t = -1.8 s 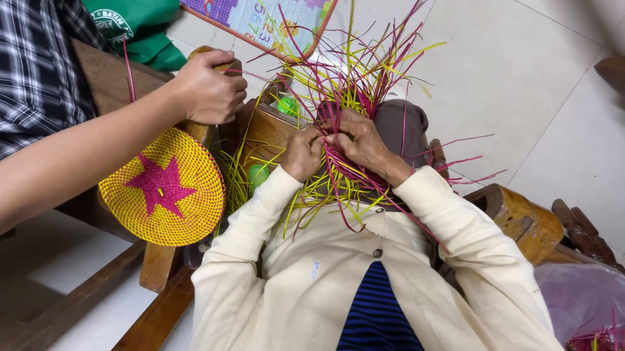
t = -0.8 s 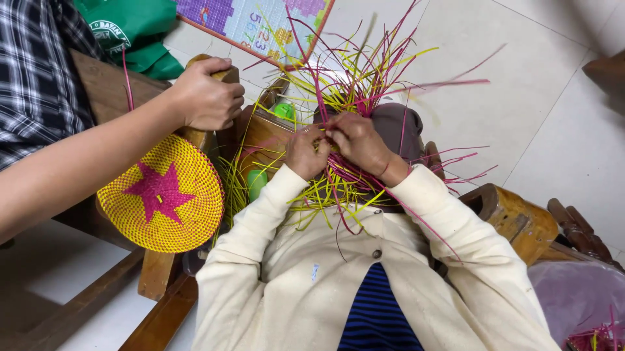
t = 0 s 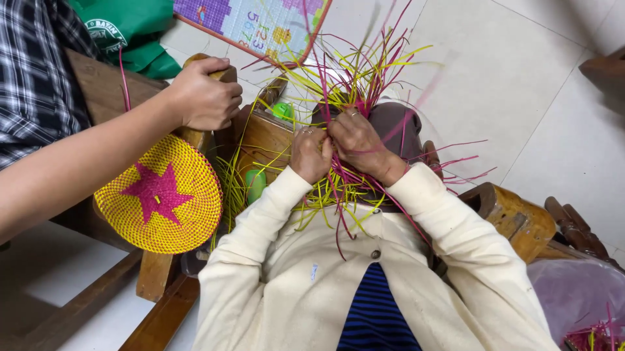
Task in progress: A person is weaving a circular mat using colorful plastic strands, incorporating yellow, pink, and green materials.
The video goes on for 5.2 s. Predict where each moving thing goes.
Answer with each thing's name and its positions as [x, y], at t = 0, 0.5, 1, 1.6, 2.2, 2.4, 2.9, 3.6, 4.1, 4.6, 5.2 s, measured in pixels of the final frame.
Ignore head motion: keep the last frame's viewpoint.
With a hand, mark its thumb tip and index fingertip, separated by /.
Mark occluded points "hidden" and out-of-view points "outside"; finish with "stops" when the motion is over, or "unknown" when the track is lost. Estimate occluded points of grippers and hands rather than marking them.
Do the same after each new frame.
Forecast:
left hand: [328, 140]/[325, 141] [323, 140]/[325, 139] [328, 136]/[330, 136] [331, 139]/[327, 143] [336, 133]/[334, 129] [342, 130]/[338, 126] [343, 130]/[342, 132] [346, 134]/[337, 133] [332, 131]/[316, 130] [333, 123]/[332, 126] [319, 127]/[324, 127]
right hand: [329, 132]/[331, 133] [330, 143]/[325, 142] [332, 127]/[326, 123] [338, 132]/[335, 131] [336, 192]/[342, 183] [340, 148]/[345, 149] [348, 132]/[347, 122] [298, 208]/[294, 214] [364, 123]/[360, 115] [354, 125]/[352, 112] [354, 129]/[344, 105]

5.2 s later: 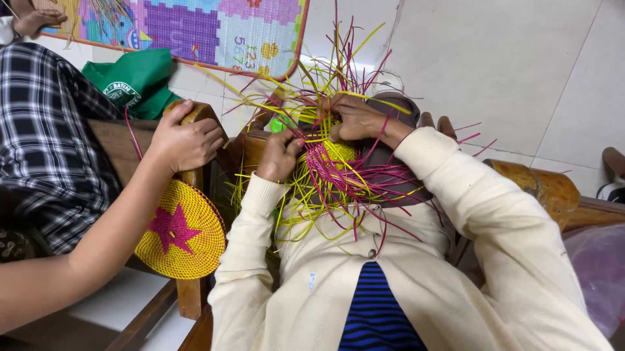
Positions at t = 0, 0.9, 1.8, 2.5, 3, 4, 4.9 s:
unfinished yellow and pink weaving with loose strands: [332, 151] [334, 151] [335, 142] [328, 139] [330, 138] [333, 146] [337, 147]
left hand: [303, 139]/[308, 138] [298, 143]/[302, 143] [320, 135]/[305, 134] [318, 136]/[319, 141] [318, 138]/[318, 146] [322, 135]/[325, 138] [326, 137]/[328, 140]
right hand: [332, 135]/[319, 114] [333, 134]/[340, 125] [346, 107]/[339, 98] [334, 143]/[338, 148] [326, 147]/[331, 155] [322, 133]/[328, 130] [336, 133]/[336, 121]

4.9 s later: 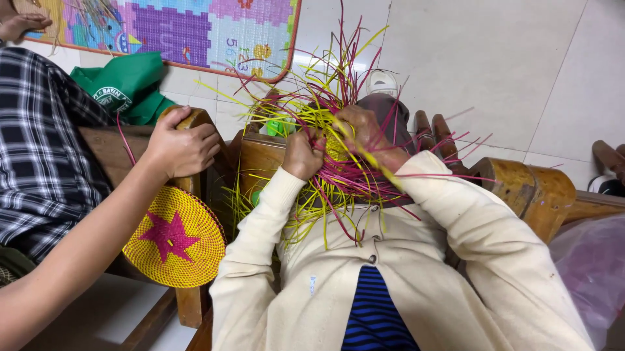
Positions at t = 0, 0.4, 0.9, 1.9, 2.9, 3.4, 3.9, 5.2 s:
unfinished yellow and pink weaving with loose strands: [334, 148] [336, 147] [329, 141] [325, 151] [322, 158] stops
left hand: [322, 138]/[325, 141] [325, 136]/[329, 136] [320, 138]/[323, 142] [301, 148]/[301, 148] [300, 152]/[306, 149] [299, 152]/[305, 152] [302, 152]/[304, 154] [305, 154]/[311, 154]
right hand: [333, 135]/[332, 122] [337, 122]/[335, 117] [329, 159]/[331, 163] [327, 145]/[324, 145] [315, 153]/[312, 142] [314, 145]/[311, 127] [310, 152]/[324, 144] [326, 157]/[326, 147]

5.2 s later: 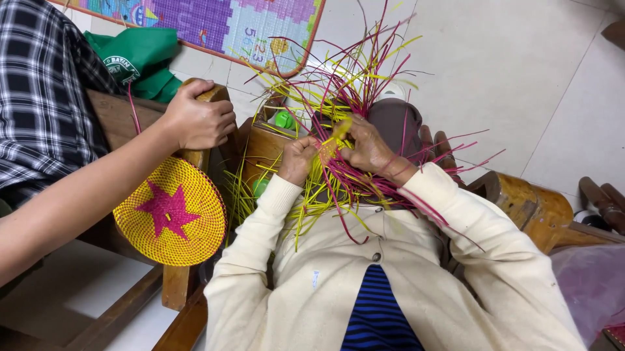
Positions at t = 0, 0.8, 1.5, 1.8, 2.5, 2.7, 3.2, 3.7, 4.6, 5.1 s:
left hand: [317, 145]/[323, 146] [317, 145]/[324, 143] [302, 149]/[314, 147] [321, 148]/[324, 148] [319, 148]/[322, 145] [318, 150]/[321, 145] [321, 150]/[325, 146] [317, 149]/[320, 144] [320, 145]/[324, 141] [321, 144]/[326, 143]
right hand: [339, 149]/[341, 139] [327, 145]/[324, 146] [332, 152]/[327, 152] [332, 156]/[325, 152] [325, 143]/[323, 143] [323, 143]/[324, 141] [327, 145]/[331, 138] [324, 160]/[322, 159] [326, 140]/[327, 134] [327, 146]/[327, 148]

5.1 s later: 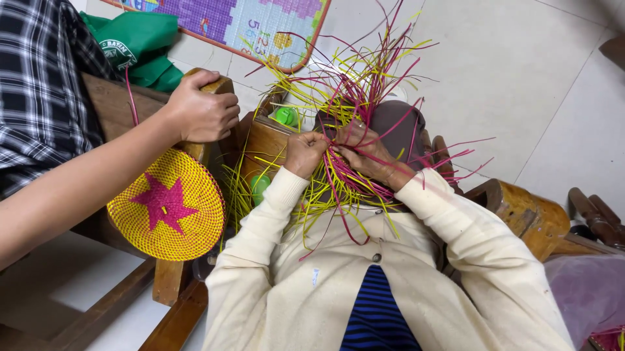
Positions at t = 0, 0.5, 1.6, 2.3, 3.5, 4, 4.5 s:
unfinished yellow and pink weaving with loose strands: [338, 149] [338, 150] [342, 148] [344, 147] [344, 148] [343, 146] [356, 147]
left hand: [325, 143]/[330, 142] [326, 142]/[331, 141] [332, 140]/[335, 139] [336, 136]/[336, 139] [336, 134]/[340, 136] [337, 133]/[342, 136] [347, 137]/[347, 137]
right hand: [334, 145]/[333, 147] [334, 134]/[335, 136] [344, 124]/[342, 123] [341, 120]/[342, 118] [345, 131]/[345, 123] [342, 141]/[350, 149] [357, 121]/[355, 125]

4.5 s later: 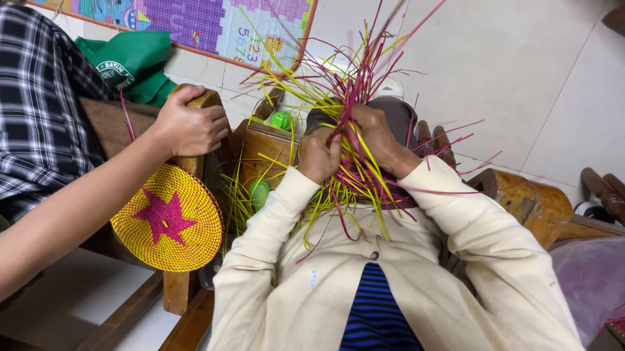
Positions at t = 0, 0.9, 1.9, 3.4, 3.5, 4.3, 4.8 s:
unfinished yellow and pink weaving with loose strands: [346, 148] [337, 147] [338, 134] [338, 146] stops
left hand: [337, 138]/[337, 138] [335, 136]/[335, 135] [327, 138]/[322, 138] [330, 132]/[333, 133] [329, 133]/[332, 133] [331, 133]/[332, 137] [328, 135]/[334, 138]
right hand: [343, 122]/[343, 126] [343, 136]/[336, 126] [309, 193]/[300, 169] [341, 129]/[336, 133] [338, 129]/[331, 131] [347, 118]/[347, 122] [343, 141]/[339, 142]

